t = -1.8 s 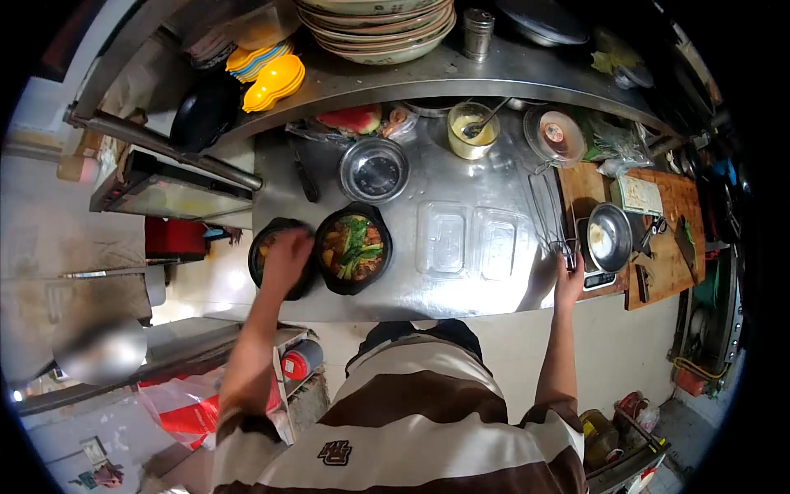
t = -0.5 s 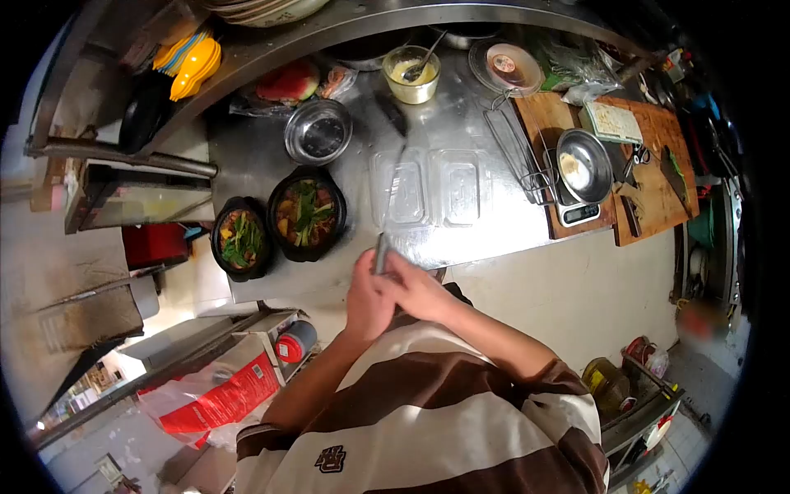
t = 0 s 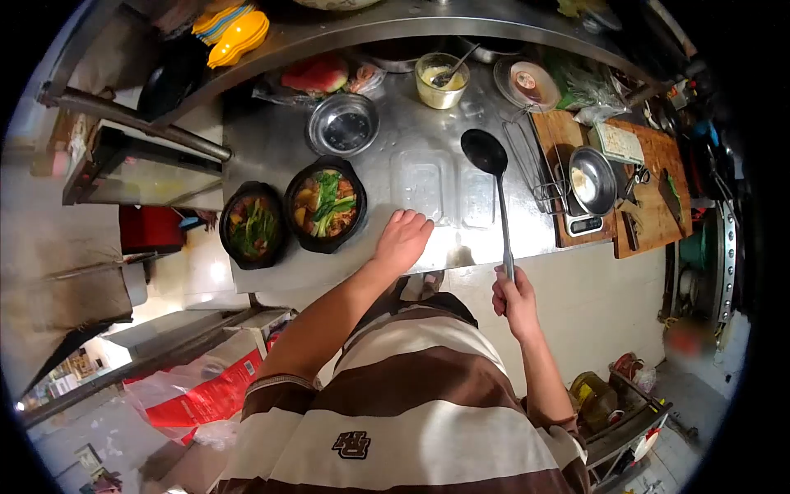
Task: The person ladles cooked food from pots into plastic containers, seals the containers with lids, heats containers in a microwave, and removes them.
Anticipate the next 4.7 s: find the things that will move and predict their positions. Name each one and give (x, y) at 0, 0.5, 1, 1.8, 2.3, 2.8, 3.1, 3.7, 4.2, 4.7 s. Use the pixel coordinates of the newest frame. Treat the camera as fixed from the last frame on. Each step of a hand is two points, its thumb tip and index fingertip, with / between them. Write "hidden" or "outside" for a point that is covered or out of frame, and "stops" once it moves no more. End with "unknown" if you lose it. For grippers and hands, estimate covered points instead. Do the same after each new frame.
black long-handled ladle: (501, 200) (393, 211) (355, 224) (362, 244) (346, 251) (353, 252) (359, 247) (361, 242) (370, 242) (418, 244)
black clay pot: (326, 204) (326, 204) (334, 209) (340, 210) (341, 209) stops
left hand: (420, 238)/(429, 225) (320, 263)/(314, 254) (328, 259)/(326, 253) (347, 255)/(347, 249) (348, 255)/(348, 248) (348, 254)/(349, 249) (355, 257)/(358, 255) (414, 224)/(424, 233) (406, 231)/(416, 237) (409, 234)/(421, 238)
right hand: (502, 276)/(497, 272) (423, 286)/(429, 267) (388, 278)/(394, 247) (375, 295)/(381, 278) (380, 290)/(376, 289) (399, 287)/(384, 281) (408, 285)/(393, 280) (415, 274)/(413, 287) (433, 286)/(412, 279) (463, 294)/(450, 282)

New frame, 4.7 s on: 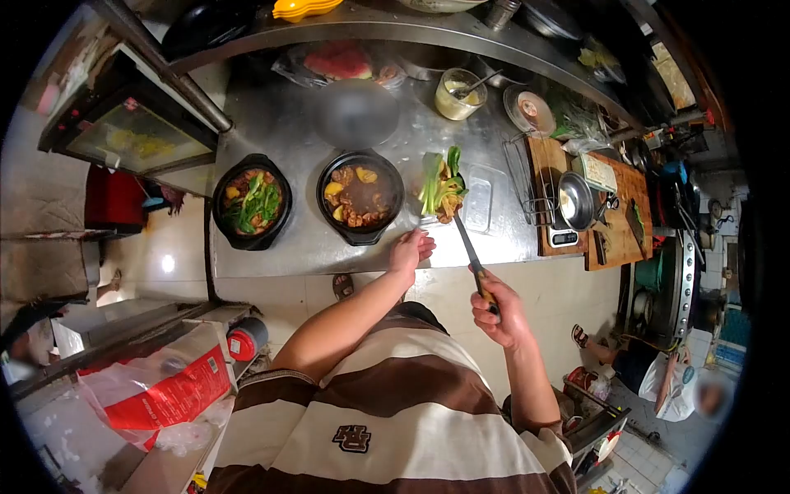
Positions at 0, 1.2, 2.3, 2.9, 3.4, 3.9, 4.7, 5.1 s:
black long-handled ladle: (462, 230) (401, 213) (416, 219) (388, 237) (389, 233) (436, 224) (473, 224) (477, 240)
left hand: (418, 229)/(428, 234) (352, 239)/(348, 232) (341, 237)/(342, 228) (345, 246)/(346, 239) stops
right hand: (487, 281)/(473, 271) (423, 264)/(425, 230) (458, 263)/(449, 254) (431, 264)/(425, 268) (440, 261)/(430, 260) (484, 274)/(466, 266) (471, 270)/(477, 253) (479, 287)/(476, 271)

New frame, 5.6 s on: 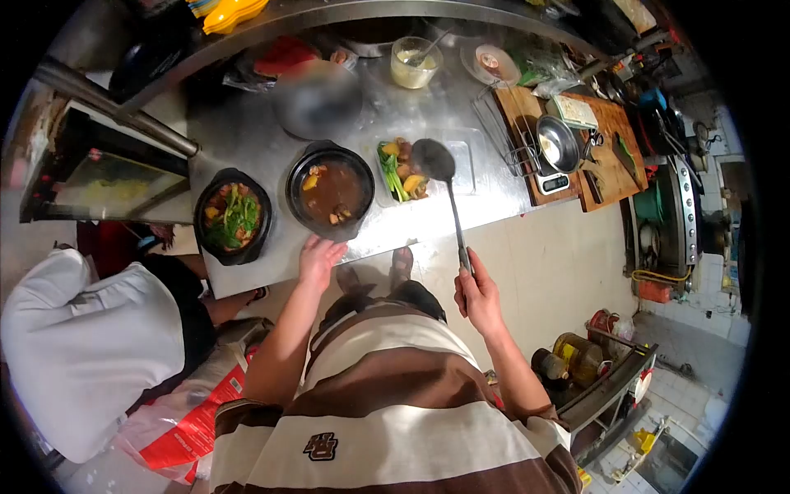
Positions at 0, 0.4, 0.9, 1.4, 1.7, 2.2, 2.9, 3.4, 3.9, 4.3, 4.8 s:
black long-handled ladle: (454, 212) (446, 204) (466, 170) (446, 198) (448, 214) (480, 216) (369, 204) (374, 212) (382, 230) (364, 241) (399, 219)
left hand: (331, 239)/(330, 231) (329, 236)/(325, 231) (328, 237)/(327, 229) (330, 234)/(328, 228) (324, 235)/(325, 232) (321, 239)/(322, 237) (318, 242)/(317, 236) (311, 244)/(314, 235) (313, 245)/(314, 238) (318, 251)/(319, 244) (321, 251)/(319, 246)
right hand: (464, 272)/(467, 252) (464, 259)/(465, 238) (490, 229)/(484, 209) (477, 254)/(478, 225) (479, 277)/(480, 247) (486, 283)/(493, 262) (403, 252)/(399, 220) (430, 255)/(419, 226) (433, 261)/(421, 251) (412, 264)/(397, 265) (451, 259)/(434, 256)

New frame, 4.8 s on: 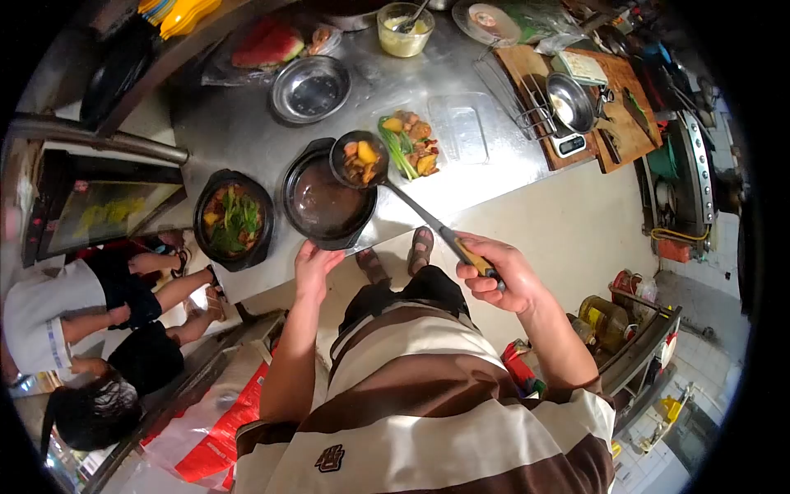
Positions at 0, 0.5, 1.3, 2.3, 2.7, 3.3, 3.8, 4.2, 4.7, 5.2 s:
black long-handled ladle: (410, 203) (471, 175) (483, 178) (484, 164) (437, 186) (418, 178) (416, 184) (408, 186) (413, 179) (422, 173)
black clay pot: (328, 194) (330, 194) (335, 186) (341, 184) (340, 187) (362, 166) (374, 160) (380, 153) (403, 128) (424, 125)
left hand: (330, 243)/(328, 238) (329, 243)/(326, 233) (351, 236)/(353, 225) (362, 231)/(358, 216) (362, 228)/(359, 214) (378, 224)/(364, 203) (388, 218)/(373, 198) (396, 210)/(381, 188) (425, 182)/(407, 158) (440, 179)/(416, 143)
right hand: (473, 243)/(453, 240) (491, 227)/(487, 210) (500, 249)/(503, 227) (516, 237)/(517, 208) (495, 251)/(489, 217) (472, 237)/(466, 212) (455, 242)/(456, 233) (443, 246)/(442, 239) (440, 244)/(438, 243) (440, 249)/(440, 250)

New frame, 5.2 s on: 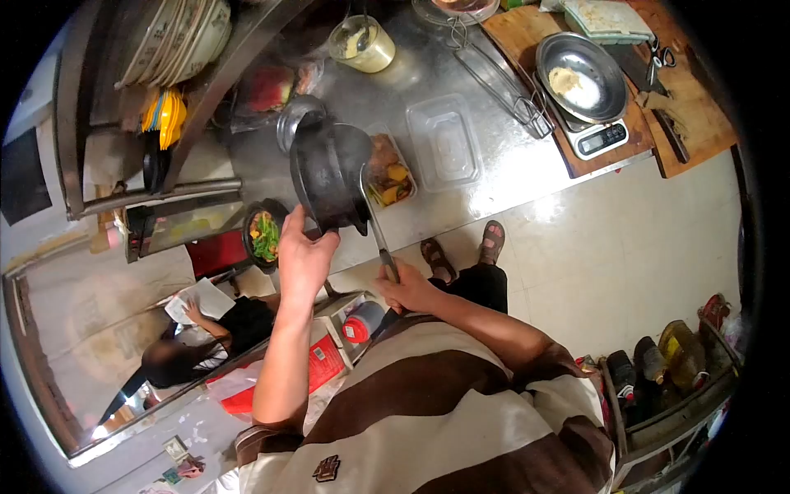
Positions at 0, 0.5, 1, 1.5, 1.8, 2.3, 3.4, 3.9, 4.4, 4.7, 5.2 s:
black long-handled ladle: (369, 207) (382, 207) (316, 215) (279, 178) (271, 180) (266, 187) stops
black clay pot: (332, 177) (337, 176) (309, 209) (262, 178) (248, 167) stops
left hand: (330, 234)/(314, 202) (322, 234)/(313, 206) (315, 250)/(311, 238) (304, 236)/(308, 219) (276, 258)/(277, 245) (57, 181)/(39, 176) unknown
right hand: (376, 282)/(385, 281) (372, 283)/(382, 280) (341, 266)/(358, 260) (295, 210)/(310, 202) (282, 203)/(291, 185) (355, 273)/(358, 242) (535, 262)/(538, 242) (525, 276)/(530, 254) (527, 257)/(530, 235) (523, 267)/(526, 248) (542, 209)/(542, 180)

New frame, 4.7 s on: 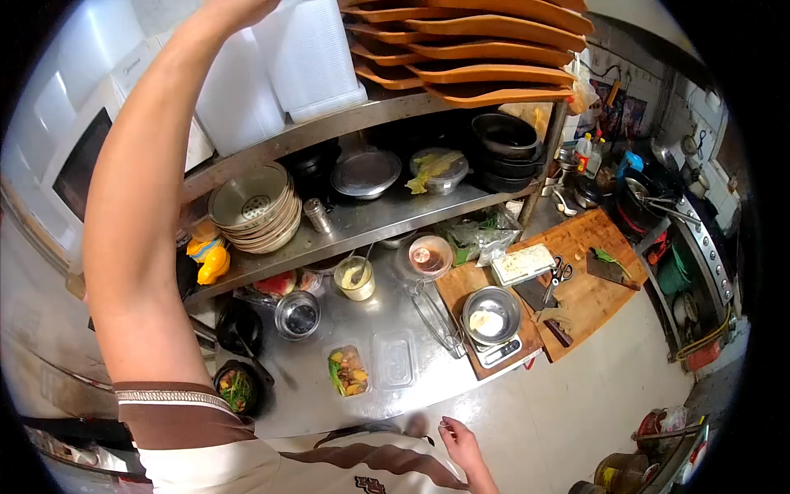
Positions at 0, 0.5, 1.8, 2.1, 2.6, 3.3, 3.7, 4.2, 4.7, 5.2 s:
clear plastic container: (348, 370) (348, 370) (348, 370) (348, 369) (348, 368) (341, 387) (342, 387) (343, 392) stops
clear plastic lid: hidden hidden (306, 396) (298, 396) (298, 393) (339, 388) (343, 383) (342, 390) stops
left hand: outside (195, 59)/(196, 64) (283, 380)/(285, 374) (273, 379)/(275, 376) (272, 376)/(276, 375) (316, 375)/(318, 366) (322, 364)/(322, 360) (322, 371)/(323, 368) (329, 397)/(343, 375) (328, 404)/(345, 378)
right hand: (443, 429)/(445, 420) (453, 394)/(455, 380) (346, 414)/(342, 402) (358, 404)/(359, 405) (356, 397)/(356, 401) (369, 405)/(367, 414) (367, 400)/(369, 410) (365, 401)/(367, 411) (338, 408)/(355, 382) (336, 409)/(355, 383)

